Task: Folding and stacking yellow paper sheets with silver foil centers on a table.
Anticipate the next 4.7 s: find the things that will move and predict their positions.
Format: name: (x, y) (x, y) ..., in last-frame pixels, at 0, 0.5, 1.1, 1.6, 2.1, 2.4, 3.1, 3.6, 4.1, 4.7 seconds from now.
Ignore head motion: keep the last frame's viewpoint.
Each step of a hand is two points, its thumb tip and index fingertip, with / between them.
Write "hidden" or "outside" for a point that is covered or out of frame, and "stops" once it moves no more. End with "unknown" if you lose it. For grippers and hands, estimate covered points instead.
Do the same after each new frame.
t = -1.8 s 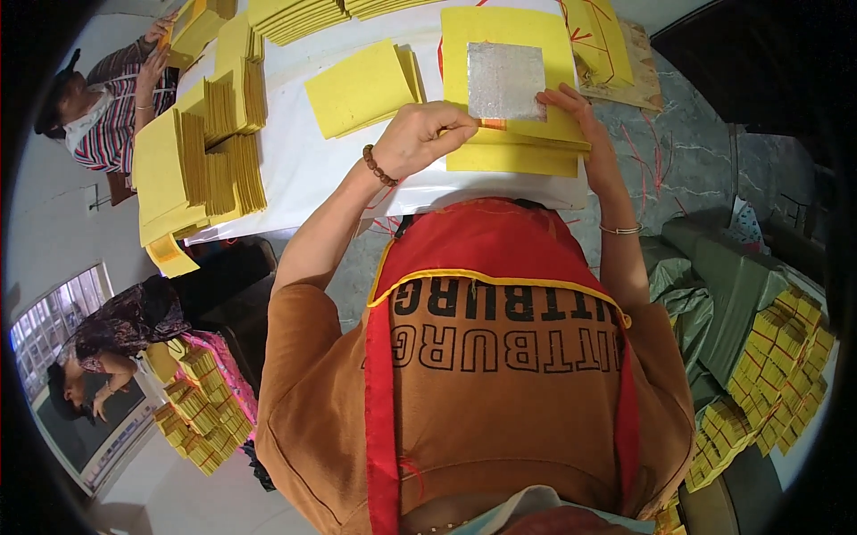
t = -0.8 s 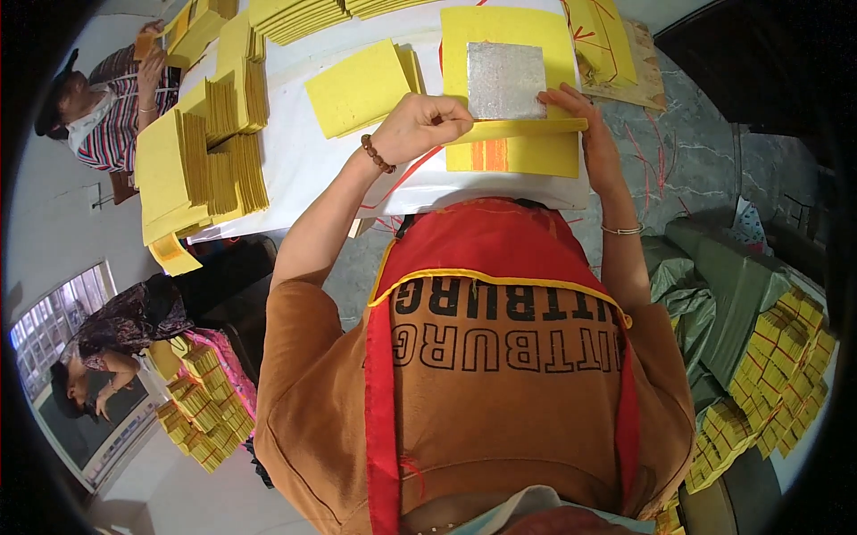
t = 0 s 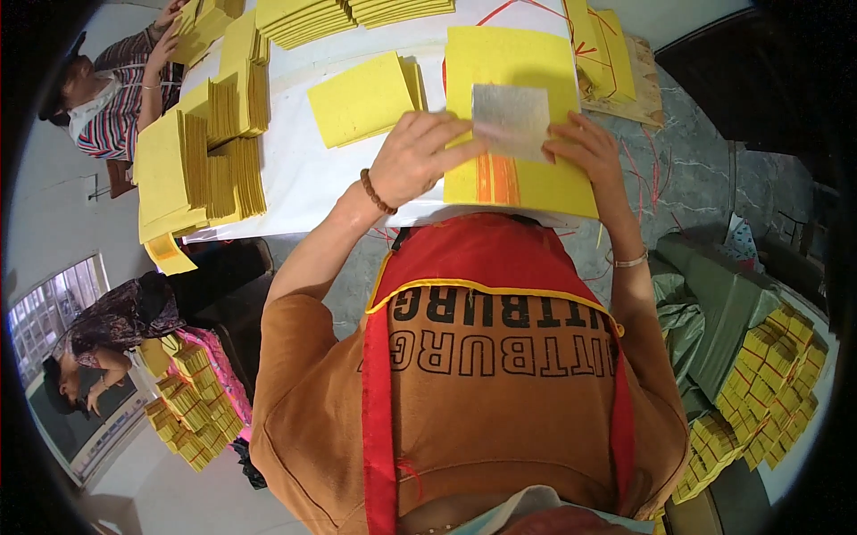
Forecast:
bunch of yellow paper sheets with silver foil: (513, 127) (510, 106) (507, 102) (508, 99) (505, 102) (507, 101) (375, 67) (372, 103) (365, 97) (365, 97)
left hand: (450, 150)/(481, 138) (457, 112)/(457, 115) (462, 101)/(450, 111) (469, 106)/(469, 79) (515, 135)/(523, 95) (515, 142)/(524, 100) (373, 100)/(384, 64) (383, 135)/(388, 97) (432, 141)/(443, 99) (477, 144)/(477, 142)
right hand: (563, 165)/(554, 139) (558, 128)/(559, 108) (552, 121)/(557, 101) (551, 114)/(557, 99) (540, 133)/(556, 104) (515, 181)/(524, 135) (604, 143)/(596, 124) (583, 142)/(577, 129) (553, 156)/(554, 139) (593, 137)/(561, 137)

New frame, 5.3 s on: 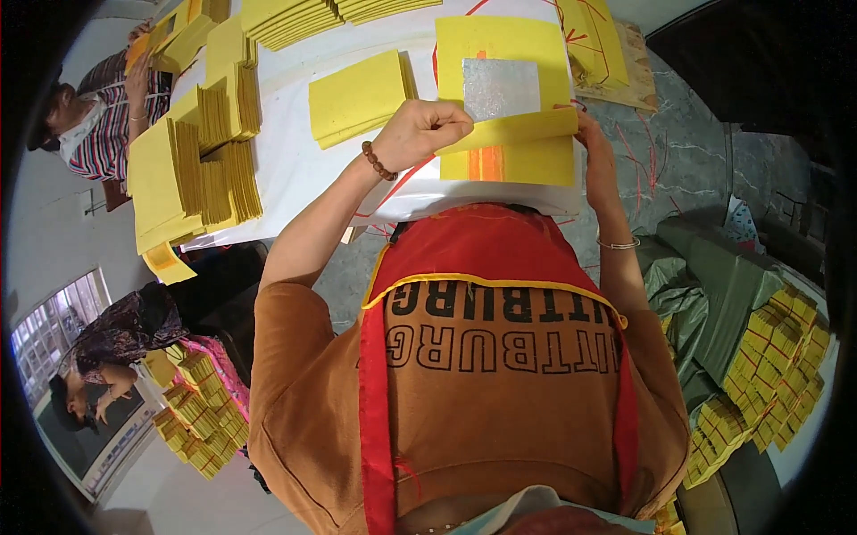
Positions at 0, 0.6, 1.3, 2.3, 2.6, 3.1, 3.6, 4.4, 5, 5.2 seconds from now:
bunch of yellow paper sheets with silver foil: (505, 86) (509, 100) (501, 99) (503, 99) (503, 102) (502, 101) (356, 92) (356, 92) (348, 88) (348, 88)
left hand: (466, 130)/(466, 134) (443, 132)/(476, 108) (455, 110)/(453, 114) (514, 162)/(526, 115) (511, 156)/(516, 110) (489, 135)/(513, 103) (351, 116)/(361, 85) (358, 137)/(366, 95) (465, 194)/(490, 156) (470, 191)/(493, 149)
right hand: (589, 123)/(558, 113) (558, 136)/(562, 118) (546, 118)/(554, 90) (528, 159)/(539, 117) (510, 186)/(516, 140) (565, 141)/(561, 113) (555, 139)/(555, 116) (542, 149)/(541, 129) stops

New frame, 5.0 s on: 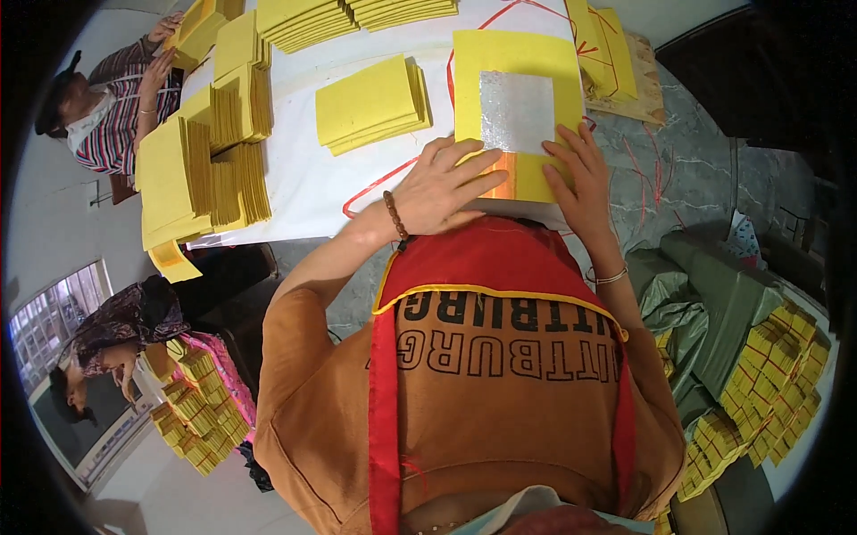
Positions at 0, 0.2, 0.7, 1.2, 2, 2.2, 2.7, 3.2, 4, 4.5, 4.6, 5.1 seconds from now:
bunch of yellow paper sheets with silver foil: (517, 112) (517, 112) (517, 112) (517, 112) (516, 110) (517, 109) (516, 105) (516, 103) (519, 109) (516, 129) (520, 132) (517, 125)
left hand: (475, 208)/(502, 171) (480, 204)/(504, 164) (493, 201)/(513, 158) (491, 201)/(516, 160) (486, 180)/(491, 172) (489, 171)/(494, 162) (486, 152)/(484, 152) (486, 151)/(487, 154) (459, 154)/(492, 131) (472, 168)/(479, 153) (473, 158)/(473, 146) (466, 144)/(464, 137)
right hand: (548, 168)/(548, 146) (548, 168)/(548, 146) (541, 170)/(543, 148) (537, 176)/(540, 147) (564, 169)/(547, 142) (590, 160)/(551, 139) (600, 154)/(556, 133) (592, 152)/(557, 131) (553, 169)/(555, 149) (559, 185)/(555, 162) (557, 175)/(555, 154) (562, 148)/(604, 107)

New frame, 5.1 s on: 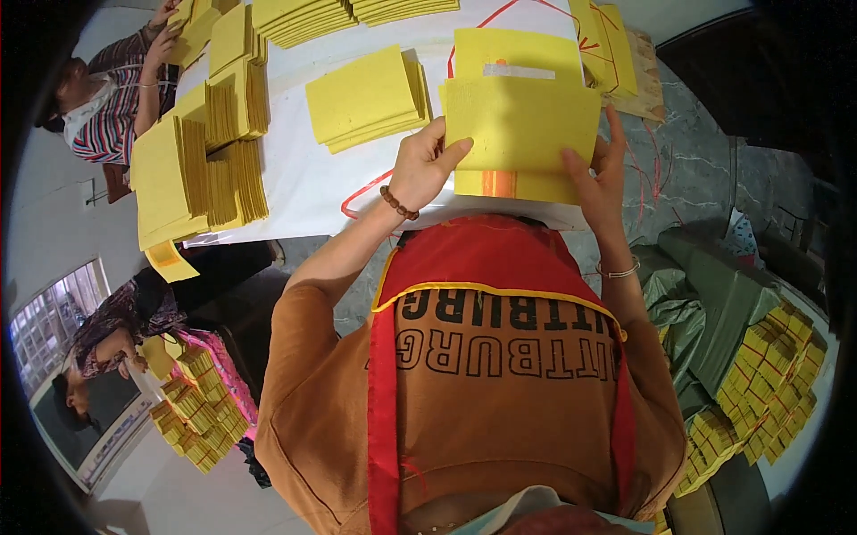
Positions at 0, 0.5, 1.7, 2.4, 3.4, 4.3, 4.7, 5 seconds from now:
bunch of yellow paper sheets with silver foil: (520, 124) (514, 127) (512, 130) (513, 125) (511, 122) (516, 112) (515, 118) (495, 105)
left hand: (467, 144)/(465, 136) (465, 146)/(448, 102) (457, 146)/(472, 134) (457, 132)/(470, 123) (513, 147)/(528, 116) (522, 172)/(529, 129) (525, 160)/(542, 127) (470, 127)/(486, 87)
right hand: (566, 149)/(608, 109) (559, 138)/(563, 114) (557, 138)/(563, 120) (562, 137)/(568, 121) (557, 126)/(561, 121) (523, 164)/(540, 123) (577, 135)/(595, 99) (616, 133)/(617, 108)

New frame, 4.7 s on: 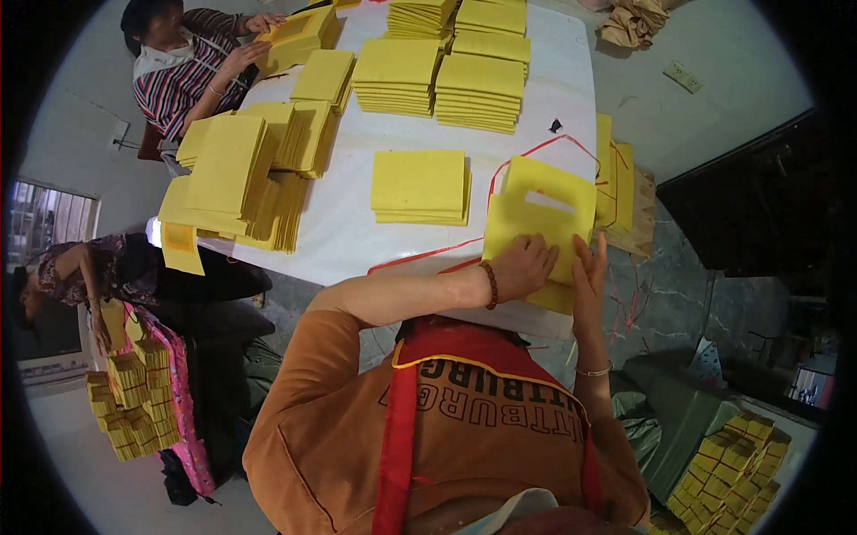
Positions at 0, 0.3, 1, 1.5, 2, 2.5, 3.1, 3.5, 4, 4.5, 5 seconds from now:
bunch of yellow paper sheets with silver foil: (536, 238) (532, 225) (425, 186) (433, 170) stops
left hand: (533, 274)/(553, 250) (505, 237)/(528, 210) (423, 220)/(438, 192) (430, 209)/(444, 182) (465, 218)/(468, 197) (487, 222)/(500, 218) (500, 287)/(515, 271) (507, 257)/(511, 251) (502, 250)/(500, 250) (502, 293)/(526, 281) (514, 281)/(515, 270)
right hand: (580, 260)/(598, 233) (609, 262)/(613, 242) (569, 265)/(577, 247) (572, 264)/(578, 247) (593, 259)/(595, 242) (588, 249)/(576, 233) (579, 260)/(568, 252) (597, 254)/(573, 248) (563, 273)/(569, 249) (568, 272)/(568, 252) (576, 264)/(570, 250)

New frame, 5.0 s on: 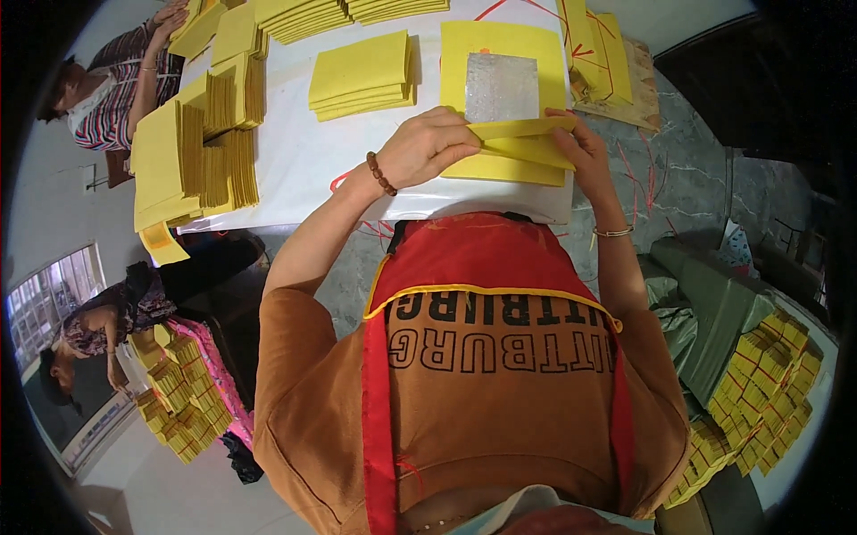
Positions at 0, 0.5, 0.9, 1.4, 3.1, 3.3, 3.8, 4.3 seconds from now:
bunch of yellow paper sheets with silver foil: (505, 88) (504, 88) (504, 89) (503, 84) (503, 109) stops
left hand: (476, 163)/(475, 150) (462, 150)/(466, 148) (461, 151)/(463, 148) (461, 136)/(463, 132) (450, 112)/(438, 89) (448, 105)/(440, 68) (512, 182)/(525, 128) (503, 145)/(522, 112)
right hand: (555, 131)/(546, 116) (565, 122)/(547, 115) (583, 116)/(545, 115) (561, 127)/(548, 117) (539, 123)/(545, 97) (540, 125)/(545, 99) (537, 138)/(557, 102) (572, 144)/(558, 124)

